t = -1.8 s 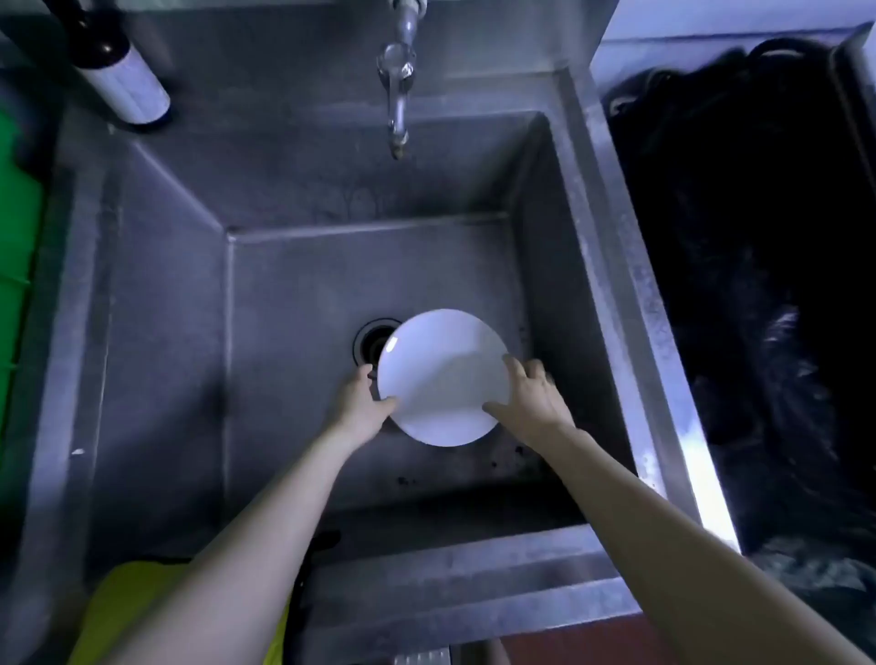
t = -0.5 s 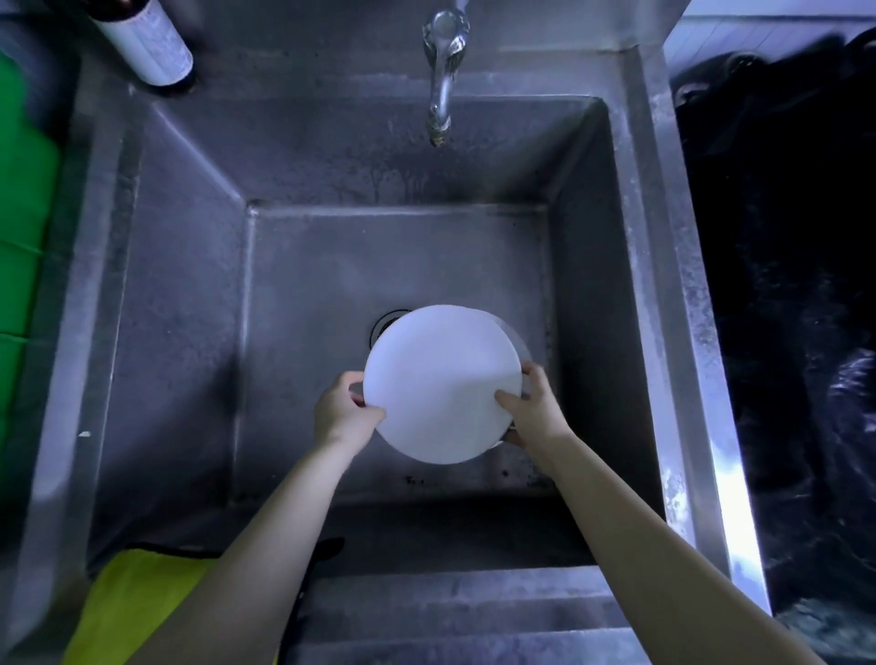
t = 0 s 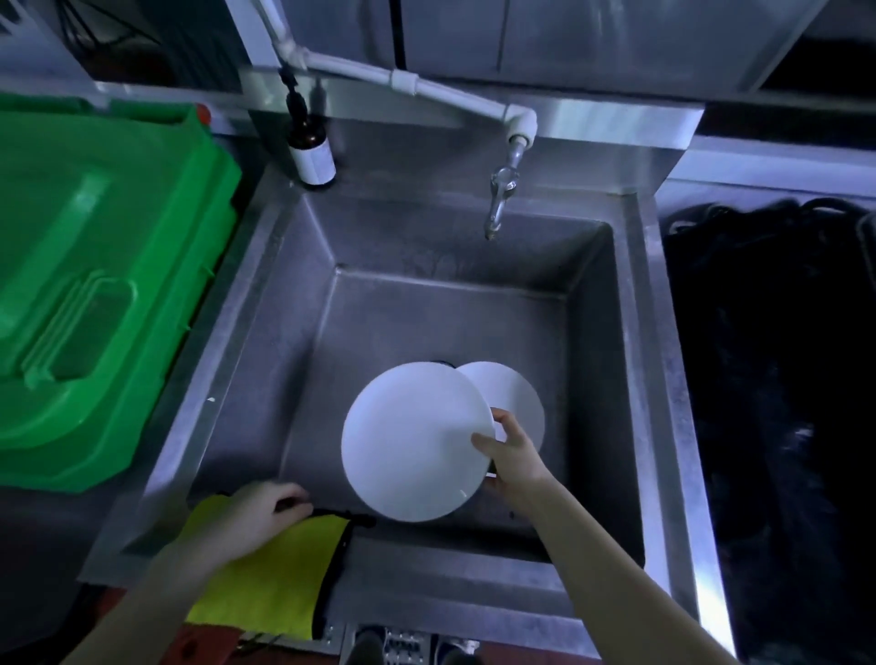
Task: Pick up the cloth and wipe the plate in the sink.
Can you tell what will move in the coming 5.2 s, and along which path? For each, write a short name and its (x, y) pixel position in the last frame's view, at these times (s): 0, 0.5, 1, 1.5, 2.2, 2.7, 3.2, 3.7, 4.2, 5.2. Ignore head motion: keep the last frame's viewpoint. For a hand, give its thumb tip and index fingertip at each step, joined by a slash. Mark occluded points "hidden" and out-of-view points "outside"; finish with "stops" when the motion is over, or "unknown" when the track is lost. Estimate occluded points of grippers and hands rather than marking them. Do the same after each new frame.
white round plate: (418, 441) (413, 445) (425, 441) (429, 392) (438, 223) (458, 234) (475, 196) (520, 196) (543, 170) (457, 275)
yellow and dark gray cloth: (267, 573) (260, 583) (255, 614) (187, 434) (321, 256) (351, 274) (367, 281) (397, 212) (387, 183) (248, 323)
left hand: (310, 515)/(313, 506) (309, 521)/(293, 508) (284, 509)/(254, 523) (137, 285)/(159, 305) (375, 338)/(413, 310) (396, 275)/(403, 217) (425, 237)/(414, 146) (459, 229)/(470, 154) (485, 223)/(509, 139) (431, 141)/(405, 107)
right hand: (471, 440)/(472, 415) (473, 438)/(474, 414) (487, 441)/(488, 412) (499, 394)/(495, 367) (474, 298)/(462, 277) (496, 249)/(489, 219) (513, 228)/(505, 192) (515, 252)/(504, 206) (512, 234)/(495, 196) (543, 210)/(531, 145)

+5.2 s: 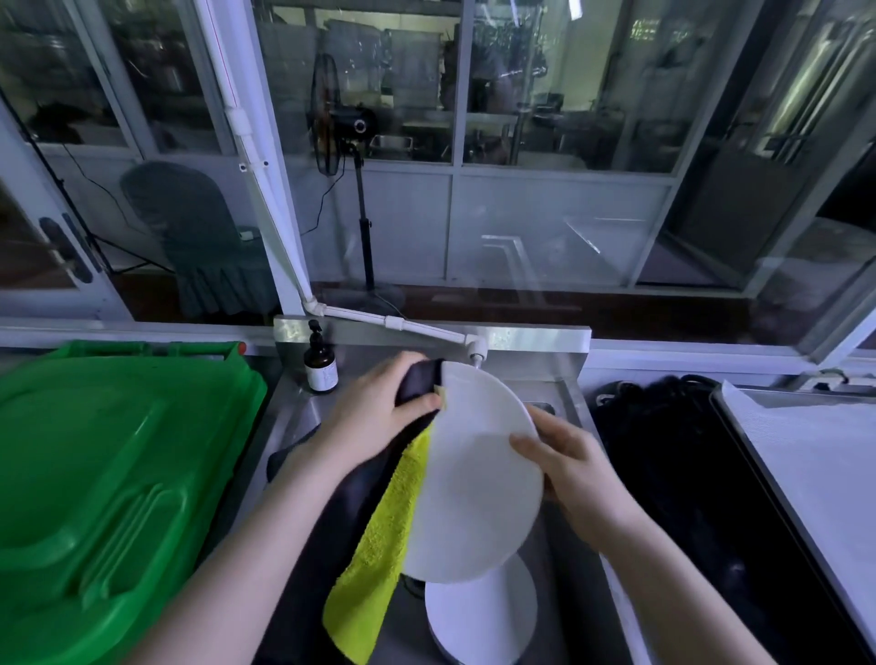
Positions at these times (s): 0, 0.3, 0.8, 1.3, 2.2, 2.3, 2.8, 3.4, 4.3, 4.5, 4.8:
white round plate: (463, 473) (476, 469) (470, 442) (462, 426) (486, 482) (492, 512) (454, 434) (462, 423) (472, 424) (503, 476) (472, 424)
yellow and dark gray cloth: (359, 521) (403, 490) (388, 527) (411, 510) (412, 532) (402, 529) (408, 522) (417, 511) (419, 521) (402, 504) (416, 518)
left hand: (439, 395)/(419, 372) (447, 401)/(424, 390) (415, 391)/(404, 413) (396, 401)/(400, 432) (445, 413)/(422, 429) (463, 434)/(420, 440) (395, 393)/(388, 417) (389, 392)/(389, 432) (412, 373)/(400, 404) (473, 398)/(428, 414) (400, 390)/(403, 416)
right hand: (508, 435)/(496, 402) (508, 395)/(492, 393) (529, 382)/(512, 382) (534, 399)/(524, 392) (492, 394)/(529, 427) (473, 407)/(523, 429) (505, 381)/(513, 394) (531, 383)/(532, 435) (529, 357)/(533, 380) (484, 387)/(534, 403) (539, 371)/(540, 423)

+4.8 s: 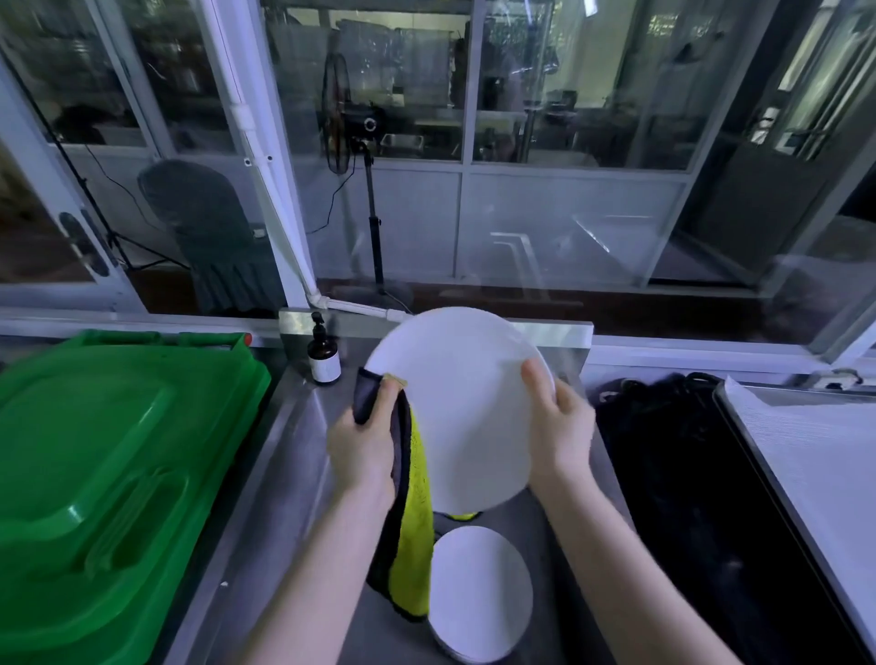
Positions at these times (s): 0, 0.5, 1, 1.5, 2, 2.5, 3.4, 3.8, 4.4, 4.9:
white round plate: (460, 410) (488, 468) (471, 440) (450, 425) (427, 406) (418, 399) (489, 459) (492, 470) (516, 390) (540, 405)
yellow and dark gray cloth: (402, 500) (401, 473) (393, 523) (412, 527) (368, 467) (382, 516) (427, 448) (431, 453) (452, 432) (449, 446)
left hand: (390, 376)/(393, 402) (458, 393)/(422, 404) (416, 385)/(404, 401) (389, 409)/(388, 431) (366, 380)/(369, 389) (356, 347)/(384, 362) (480, 397)/(490, 356) (487, 408)/(503, 363) (496, 454)/(505, 418) (512, 436)/(519, 404)
right hand: (526, 358)/(528, 411) (477, 381)/(511, 397) (489, 363)/(517, 393) (516, 376)/(515, 423) (483, 510)/(448, 431) (438, 444)/(411, 432) (500, 370)/(468, 402) (502, 374)/(473, 406) (547, 379)/(515, 392) (550, 387)/(509, 393)

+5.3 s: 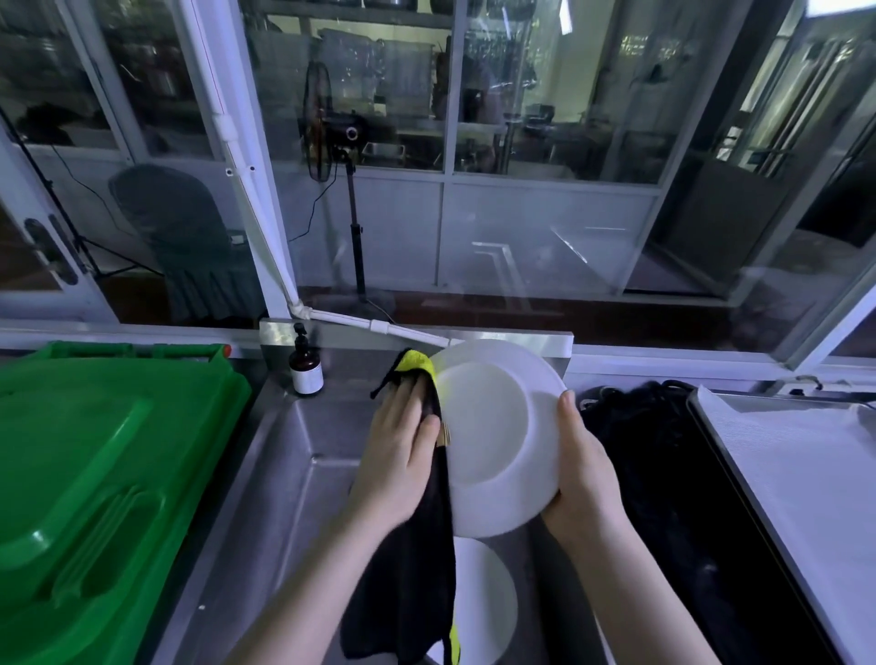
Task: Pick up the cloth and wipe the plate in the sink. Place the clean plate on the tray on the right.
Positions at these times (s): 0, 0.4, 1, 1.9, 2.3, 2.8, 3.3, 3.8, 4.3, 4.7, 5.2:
white round plate: (486, 436) (496, 385) (521, 437) (514, 417) (525, 450) (592, 458) (745, 491) (872, 528) (874, 584) (854, 567) (854, 567)
yellow and dark gray cloth: (408, 528) (432, 468) (446, 486) (431, 507) (458, 563) (528, 545) (632, 566) (805, 591) (743, 578) (734, 587) (717, 572)
left hand: (428, 411)/(421, 374) (496, 451)/(495, 406) (502, 439)/(501, 384) (436, 411)/(443, 398) (475, 441)/(471, 444) (539, 449)/(542, 443) (673, 477)/(692, 448) (845, 523)/(871, 512) (846, 569)/(861, 569) (837, 558)/(824, 542) (697, 491)/(707, 484)
right hand: (560, 388)/(520, 400) (525, 404)/(481, 415) (536, 406)/(488, 413) (549, 442)/(554, 450) (575, 504)/(540, 473) (701, 491)/(677, 477) outside/(864, 526) outside outside outside (769, 517)/(753, 516)

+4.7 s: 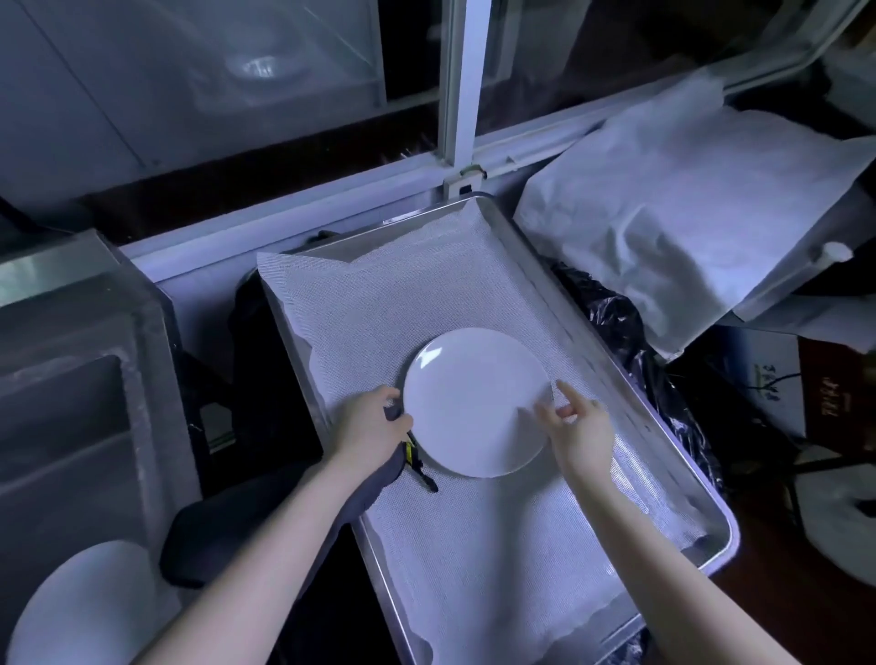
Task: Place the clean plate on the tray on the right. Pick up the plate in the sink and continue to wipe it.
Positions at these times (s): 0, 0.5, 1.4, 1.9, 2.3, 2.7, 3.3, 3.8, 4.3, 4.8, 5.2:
white round plate: (82, 610) (82, 610) (82, 610) (68, 625) (63, 629) outside outside outside outside outside outside
yellow and dark gray cloth: (267, 524) (115, 599) outside outside outside outside outside outside outside outside outside
left hand: (405, 415)/(405, 396) (92, 487)/(97, 473) outside outside/(5, 652) outside/(4, 644) outside outside outside outside outside outside
right hand: (540, 407)/(549, 385) (213, 468)/(212, 466) (61, 595)/(88, 568) (135, 598)/(157, 561) (139, 582)/(136, 577) (67, 556)/(58, 562) outside outside outside outside outside

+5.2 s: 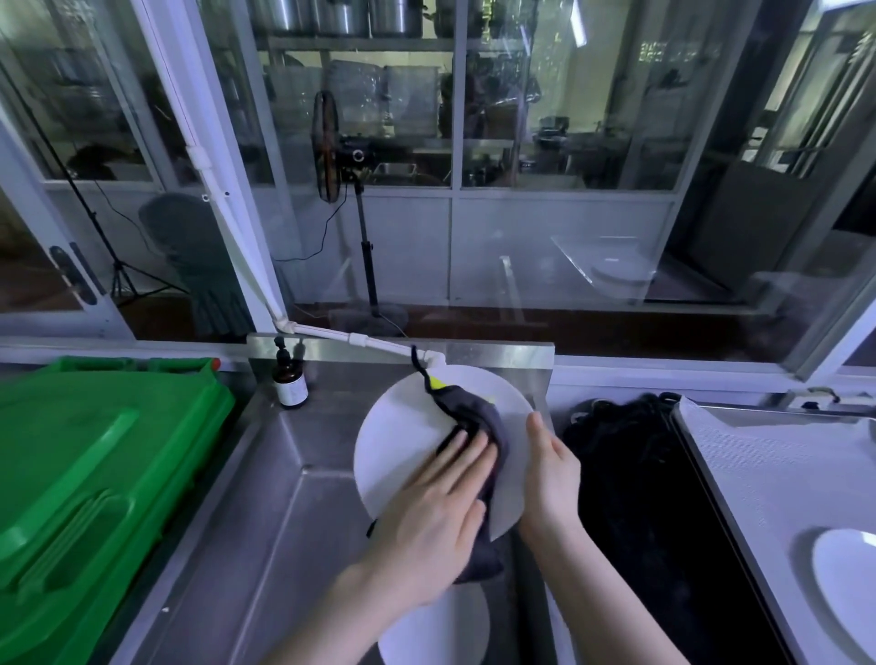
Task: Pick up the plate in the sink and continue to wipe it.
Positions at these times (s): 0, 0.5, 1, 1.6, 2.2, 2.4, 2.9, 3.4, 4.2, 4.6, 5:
white round plate: (441, 455) (465, 442) (458, 450) (442, 441) (457, 428) (449, 428) (457, 450) (433, 521) (453, 477) (427, 461) (438, 505)
yellow and dark gray cloth: (465, 473) (433, 531) (428, 507) (408, 446) (410, 477) (420, 486) (404, 462) (410, 458) (392, 450) (370, 452) (385, 467)
left hand: (477, 499)/(488, 451) (416, 434)/(400, 381) (434, 410)/(428, 361) (462, 492)/(442, 450) (438, 471)/(412, 399) (455, 486)/(423, 412) (409, 435)/(378, 410) (426, 443)/(407, 431) (382, 420)/(377, 439) (363, 422)/(355, 437) (388, 435)/(374, 442)
right hand: (528, 414)/(507, 445) (535, 399)/(522, 447) (502, 419)/(487, 459) (502, 411)/(480, 431) (518, 397)/(510, 446) (515, 409)/(499, 451) (530, 391)/(516, 424) (452, 412)/(448, 426) (491, 383)/(493, 410) (486, 399)/(486, 425) (458, 402)/(501, 431)

